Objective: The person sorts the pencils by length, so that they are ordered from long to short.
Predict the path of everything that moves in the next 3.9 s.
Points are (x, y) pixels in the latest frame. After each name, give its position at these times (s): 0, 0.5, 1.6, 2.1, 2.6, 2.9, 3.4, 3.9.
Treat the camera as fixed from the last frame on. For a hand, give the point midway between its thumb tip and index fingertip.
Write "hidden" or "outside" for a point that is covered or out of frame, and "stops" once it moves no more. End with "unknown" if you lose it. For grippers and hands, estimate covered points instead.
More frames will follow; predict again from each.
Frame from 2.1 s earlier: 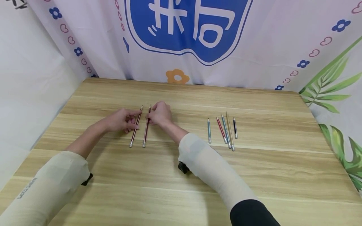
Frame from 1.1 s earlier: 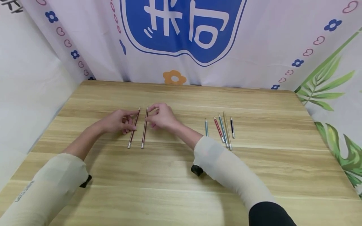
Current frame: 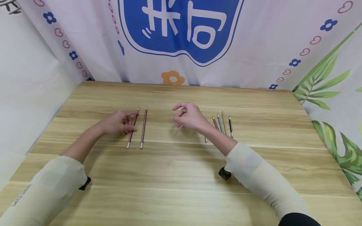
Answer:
left hand: (133, 120) (136, 116) (155, 116) (168, 119) (182, 120) (187, 121) (194, 122) (210, 126)
right hand: (167, 115) (175, 114) (193, 114) (201, 116) (210, 119) (214, 120) (219, 121) (224, 121)

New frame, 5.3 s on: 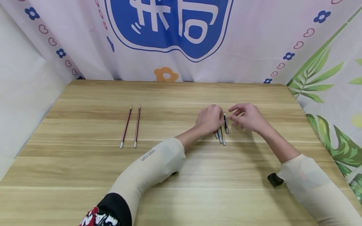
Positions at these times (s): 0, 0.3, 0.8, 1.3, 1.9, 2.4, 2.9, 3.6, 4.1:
yellow pencil: (222, 131) (221, 131) (222, 131) (222, 129) (223, 128) (222, 129) (221, 129) (220, 125) (204, 120)
left hand: (215, 120) (216, 122) (217, 124) (217, 123) (216, 121) (216, 123) (216, 122) (208, 120) (200, 119)
right hand: (224, 115) (224, 115) (224, 115) (225, 115) (228, 114) (230, 114) (232, 114) (232, 114) (229, 113)

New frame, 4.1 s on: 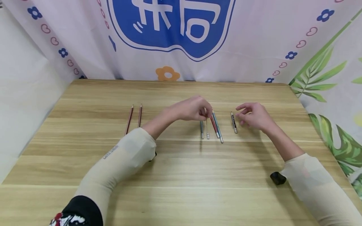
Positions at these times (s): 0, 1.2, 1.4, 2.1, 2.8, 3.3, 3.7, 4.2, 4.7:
yellow pencil: (206, 120) (185, 118) (183, 118) (168, 120) (158, 121) (155, 121) stops
left hand: (202, 118) (185, 112) (182, 112) (166, 114) (158, 114) (154, 115) stops
right hand: (231, 113) (227, 113) (226, 113) (221, 115) (212, 120) (210, 120) (210, 118) (211, 117) (212, 115)

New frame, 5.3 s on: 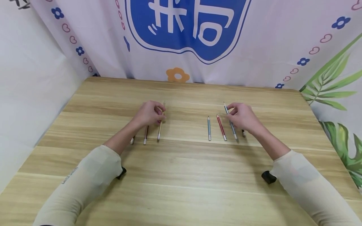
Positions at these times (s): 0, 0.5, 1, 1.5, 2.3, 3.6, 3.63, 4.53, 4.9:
long light-blue pencil: (231, 122) (225, 122) (221, 122) (216, 122) (210, 121) (205, 120) stops
right hand: (221, 113) (215, 113) (211, 113) (206, 113) (200, 113) (195, 112) stops

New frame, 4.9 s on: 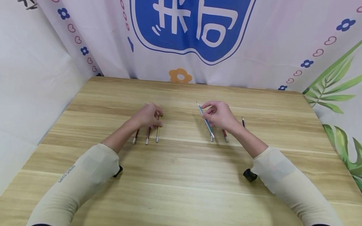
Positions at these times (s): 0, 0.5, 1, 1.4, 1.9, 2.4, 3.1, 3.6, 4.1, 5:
long light-blue pencil: (205, 120) (204, 120) (203, 120) (200, 120) (194, 121) (187, 121) (184, 120) (182, 120) (177, 120) (172, 121)
right hand: (196, 112) (195, 113) (194, 112) (191, 113) (185, 114) (178, 114) (175, 113) (172, 113) (169, 113) (164, 113)

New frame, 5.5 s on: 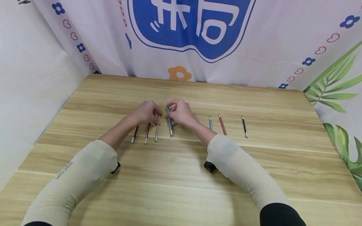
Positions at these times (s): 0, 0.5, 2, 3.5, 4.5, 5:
right hand: (161, 111) (160, 111) (159, 116) (160, 117) (181, 113) (197, 112)

